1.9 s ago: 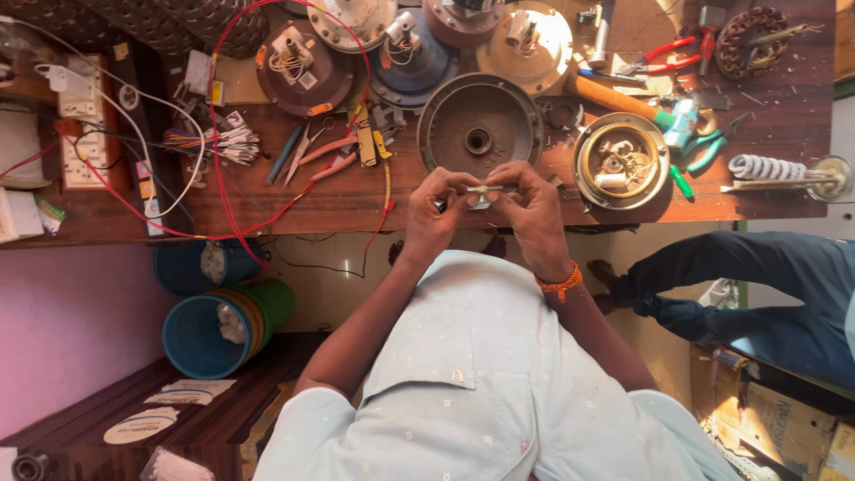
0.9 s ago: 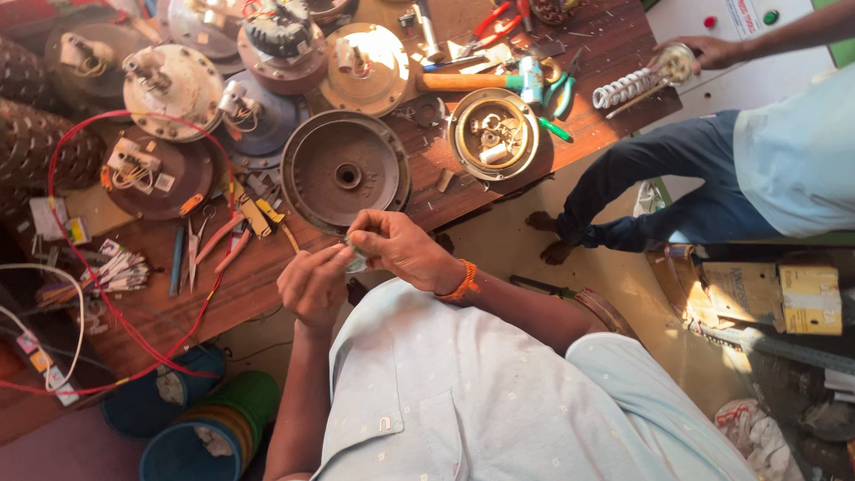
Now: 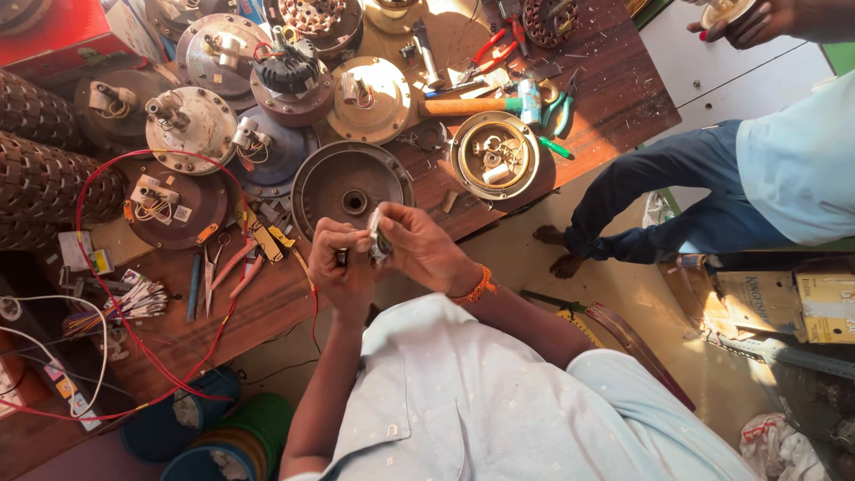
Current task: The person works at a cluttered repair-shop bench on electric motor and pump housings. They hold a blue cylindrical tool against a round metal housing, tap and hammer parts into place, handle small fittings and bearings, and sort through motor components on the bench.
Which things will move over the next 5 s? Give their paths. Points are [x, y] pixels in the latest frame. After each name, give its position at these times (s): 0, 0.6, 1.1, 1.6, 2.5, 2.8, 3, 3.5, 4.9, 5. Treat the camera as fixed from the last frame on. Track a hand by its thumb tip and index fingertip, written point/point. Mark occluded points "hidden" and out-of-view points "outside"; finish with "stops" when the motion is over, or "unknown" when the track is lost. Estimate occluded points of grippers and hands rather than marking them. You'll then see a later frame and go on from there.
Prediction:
steel ball bearing: [382, 242] [401, 197] hidden hidden hidden hidden hidden hidden [321, 282] [336, 282]
small steel ball bearing: hidden hidden [369, 217] [333, 243] [276, 243] [292, 251] [291, 251] [284, 229] [265, 269] [274, 270]
small clear plastic wrapper: [375, 230] [403, 261] [385, 219] [347, 242] [328, 254] [332, 257] [324, 254] [315, 222] [361, 206] [361, 206]
left hand: [368, 235]/[363, 240] [398, 264]/[396, 264] [381, 229]/[356, 196] [343, 241]/[332, 224] [286, 240]/[284, 238] [305, 244]/[299, 247] [296, 243]/[295, 247] [292, 217]/[287, 226] [221, 300]/[275, 244] [237, 296]/[282, 250]
right hand: [392, 222]/[380, 233] [425, 158]/[415, 163] [373, 211]/[373, 210] [336, 230]/[341, 229] [333, 254]/[334, 235] [328, 275]/[315, 239] [320, 271]/[312, 250] [321, 233]/[305, 214] [311, 292]/[294, 260] [321, 304]/[299, 268]

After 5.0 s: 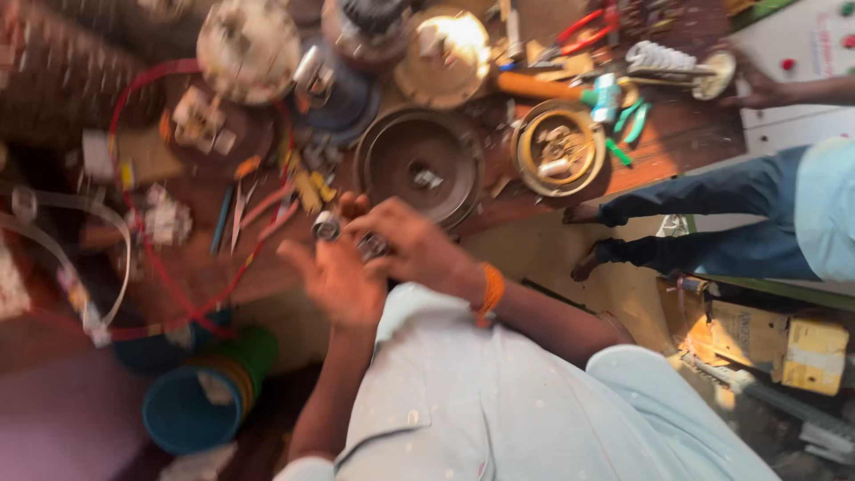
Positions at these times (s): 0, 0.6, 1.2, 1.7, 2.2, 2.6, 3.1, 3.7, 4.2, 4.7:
small round motor cover holding loose parts: [558, 148] [558, 148] [558, 148] [558, 148] [558, 148] [558, 148] [558, 148] [558, 148] [551, 143] [519, 141]
steel ball bearing: [373, 246] [495, 141] [541, 176] [454, 157] [422, 162] [423, 167] stops
small steel ball bearing: [326, 227] [333, 249] hidden hidden [363, 230] [359, 228] [357, 223] [353, 240] hidden hidden
small clear plastic wrapper: [426, 178] [426, 178] [431, 248] [389, 244] [435, 234] stops
yellow-rimmed metal ring: [558, 147] [558, 147] [558, 147] [558, 147] [558, 147] [558, 147] [558, 147] [558, 147] [551, 142] [519, 140]
left hand: [284, 247]/[337, 208] [367, 215]/[348, 238] [421, 250]/[420, 239] [393, 234]/[386, 226] [381, 216]/[379, 215] [375, 215]/[375, 213] [371, 211]/[373, 208] [321, 201]/[350, 203] [317, 199]/[350, 203] [354, 196]/[354, 201]
right hand: [369, 273]/[356, 232] [500, 143]/[503, 118] [556, 180]/[554, 161] [457, 156]/[456, 134] [426, 171]/[428, 143] [423, 177]/[424, 149] [421, 181]/[422, 153] [520, 176]/[520, 165] [569, 159]/[572, 155] [573, 97]/[576, 77]

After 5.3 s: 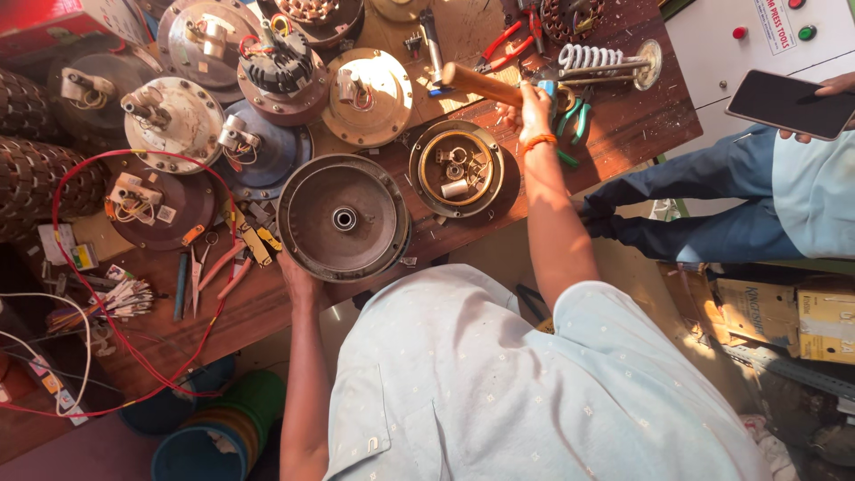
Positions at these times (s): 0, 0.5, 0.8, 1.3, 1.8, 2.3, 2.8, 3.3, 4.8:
blue-headed hammer with wooden handle: [521, 98] [559, 142] [539, 161] [394, 216] [360, 222] [365, 231] [366, 232] [403, 209] [378, 212]
steel ball bearing: [343, 218] [343, 218] [343, 218] [343, 218] [344, 220] [343, 220] [340, 221] [341, 217] [328, 227]
left hand: [315, 241]/[303, 230] [321, 240]/[312, 232] [275, 224]/[296, 209] [337, 228]/[335, 210] [343, 214]/[336, 204] [342, 213]/[332, 199] [334, 215]/[322, 198] [332, 216]/[320, 202] [336, 214]/[285, 191]
right hand: [524, 61]/[518, 71] [548, 151]/[589, 106] [534, 170]/[573, 136] [410, 227]/[414, 164] [396, 223]/[353, 178] [401, 230]/[363, 178] [399, 233]/[363, 188] [420, 219]/[416, 179] [404, 207]/[387, 161]

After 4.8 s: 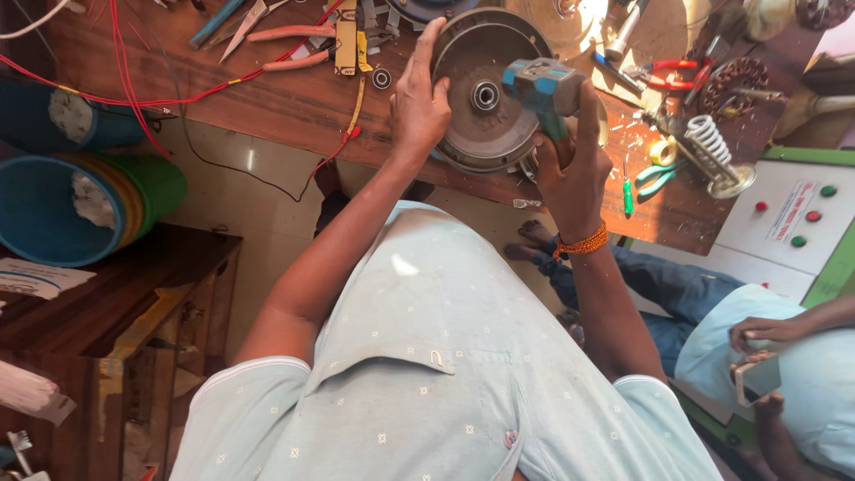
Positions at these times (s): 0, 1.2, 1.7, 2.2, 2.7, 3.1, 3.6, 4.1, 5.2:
large round motor cover, dark inside and yellow outside: [486, 91] [475, 73] [720, 248] [610, 301] [569, 331] [569, 376] [614, 431] [680, 420] [721, 410]
blue-headed hammer with wooden handle: [552, 123] [635, 233] [551, 319] [507, 381] [474, 414] [463, 397] [502, 432] outside [754, 459]
steel ball bearing: [486, 95] [484, 81] [563, 221] [618, 317] [574, 339] [577, 380] [622, 435] [687, 427] [727, 419]
left hand: [444, 83]/[433, 16] [424, 75]/[430, 5] [623, 268]/[681, 303] [601, 289]/[625, 242] [576, 316]/[600, 305] [584, 355]/[604, 351] [632, 411]/[648, 410] [686, 405]/[706, 391] [722, 401]/[731, 386]
right hand: [537, 134]/[590, 84] [650, 229]/[697, 227] [543, 311]/[588, 313] [522, 372]/[541, 384] [496, 417]/[487, 408] [482, 406]/[472, 400] [514, 439]/[507, 433] outside [735, 447]/[783, 468]

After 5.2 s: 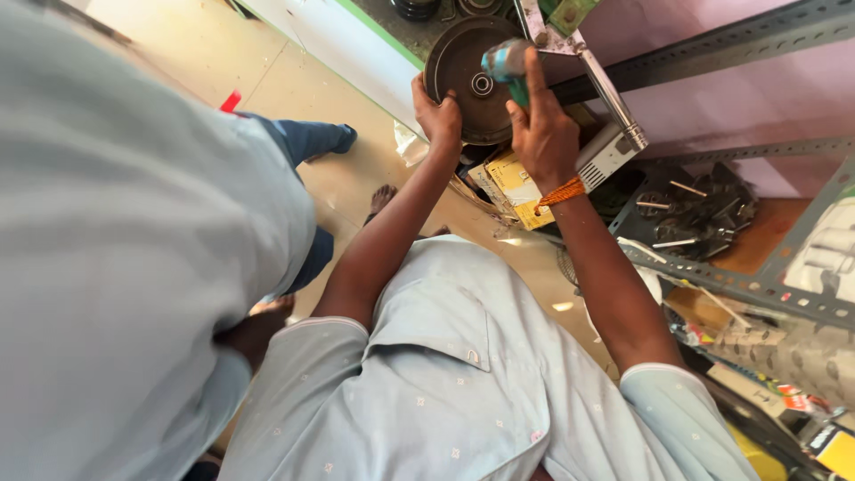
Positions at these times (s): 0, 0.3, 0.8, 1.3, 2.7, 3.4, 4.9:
large round motor cover, dark inside and yellow outside: [481, 80] [481, 81] [486, 81] [493, 88] [186, 245] [25, 299] outside
blue-headed hammer with wooden handle: [518, 88] [525, 67] [502, 86] [564, 172] [163, 134] [18, 132] [16, 127]
steel ball bearing: [482, 84] [482, 85] [487, 89] [491, 93] [190, 245] [30, 298] outside
left hand: [451, 82]/[428, 60] [448, 84]/[425, 62] [447, 84]/[422, 64] [461, 97]/[436, 80] [150, 285]/[118, 300] outside outside
right hand: [505, 105]/[533, 51] [513, 90]/[548, 27] [503, 101]/[517, 39] [564, 167]/[615, 119] [170, 141]/[149, 88] [68, 143]/[6, 113] [40, 133]/[53, 117]

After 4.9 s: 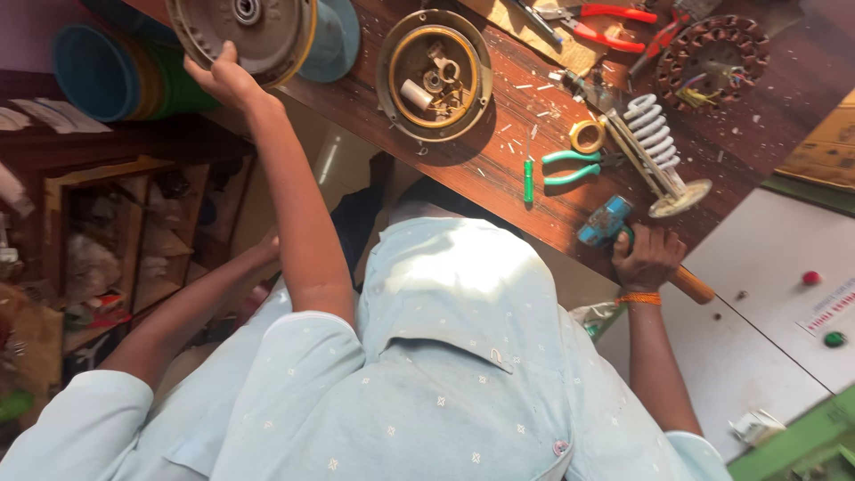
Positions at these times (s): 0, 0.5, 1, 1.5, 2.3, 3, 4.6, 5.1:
large round motor cover, dark inside and yellow outside: [244, 20] [280, 45] [296, 32] [282, 21] [236, 7] stops
blue-headed hammer with wooden handle: [633, 244] [623, 244] [623, 244] [623, 244] [633, 252] [509, 229] [488, 192] [474, 187]
small round motor cover holding loose parts: [434, 76] [434, 76] [445, 88] [443, 90] [438, 85] [470, 86] [451, 82] [451, 82]
steel ball bearing: [246, 8] [271, 20] [299, 33] [286, 24] [241, 15] stops
yellow-rimmed metal ring: [434, 75] [434, 75] [443, 85] [442, 87] [439, 85] [471, 86] hidden outside
left hand: [219, 36]/[173, 33] [169, 12]/outside outside outside [421, 145]/[425, 127] [461, 160]/[470, 128] [388, 2]/[373, 6] outside
right hand: [622, 222]/[635, 220] [479, 175]/[478, 168] [421, 154]/[425, 117] [405, 143]/[415, 108] [628, 252]/[649, 230] [510, 242]/[506, 237] [489, 198]/[502, 188] [390, 119]/[396, 109]

